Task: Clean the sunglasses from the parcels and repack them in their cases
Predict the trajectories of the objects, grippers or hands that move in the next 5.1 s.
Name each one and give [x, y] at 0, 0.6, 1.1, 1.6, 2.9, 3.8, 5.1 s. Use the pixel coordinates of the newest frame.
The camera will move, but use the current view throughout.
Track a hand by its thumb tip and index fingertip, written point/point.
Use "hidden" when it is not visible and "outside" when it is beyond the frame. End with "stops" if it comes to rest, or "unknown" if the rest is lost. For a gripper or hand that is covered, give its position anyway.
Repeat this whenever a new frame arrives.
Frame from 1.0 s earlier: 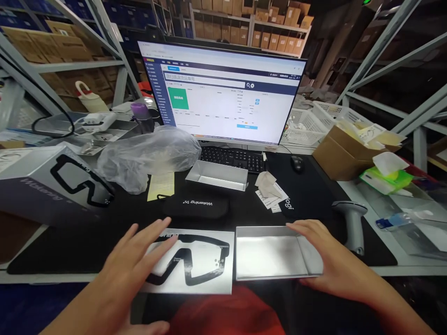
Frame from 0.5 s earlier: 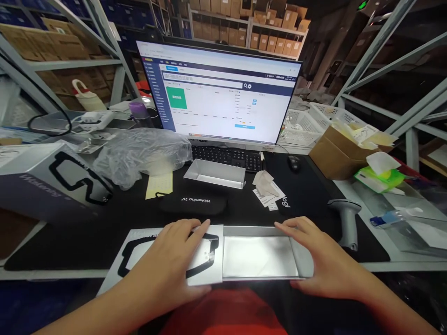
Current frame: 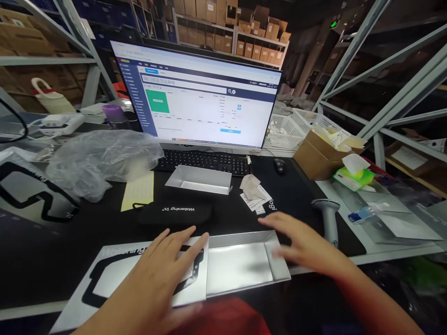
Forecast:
white paper cards: [256, 198] [256, 198] [257, 197] [282, 198] [236, 268] [236, 268] hidden
black Wakening glasses case: [175, 213] [175, 213] [175, 213] [175, 213] [175, 213] [178, 213] [282, 243]
left hand: [189, 292]/[206, 239] [210, 297]/[204, 280] [202, 296]/[204, 279] [204, 290]/[208, 275] [210, 291]/[211, 271] [209, 307]/[210, 264] unknown
right hand: [267, 249]/[258, 220] [255, 205]/[254, 192] [263, 201]/[260, 196] [291, 193]/[283, 183] [246, 196]/[248, 191] [190, 235]/[183, 205] [307, 238]/[296, 215]

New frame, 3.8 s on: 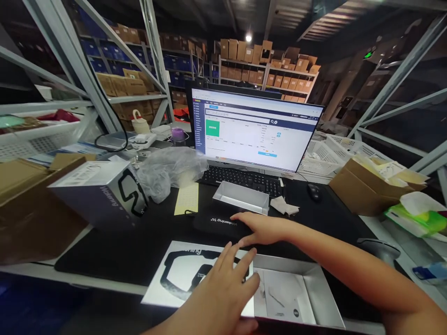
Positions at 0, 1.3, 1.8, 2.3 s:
silver inner box tray: [293, 292] hidden [294, 280] hidden
black Wakening glasses case: [222, 223] [337, 276] [288, 278] hidden
right hand: [238, 247]/[229, 217] [370, 277]/[354, 248] [320, 307]/[314, 254] [343, 275]/[335, 244]

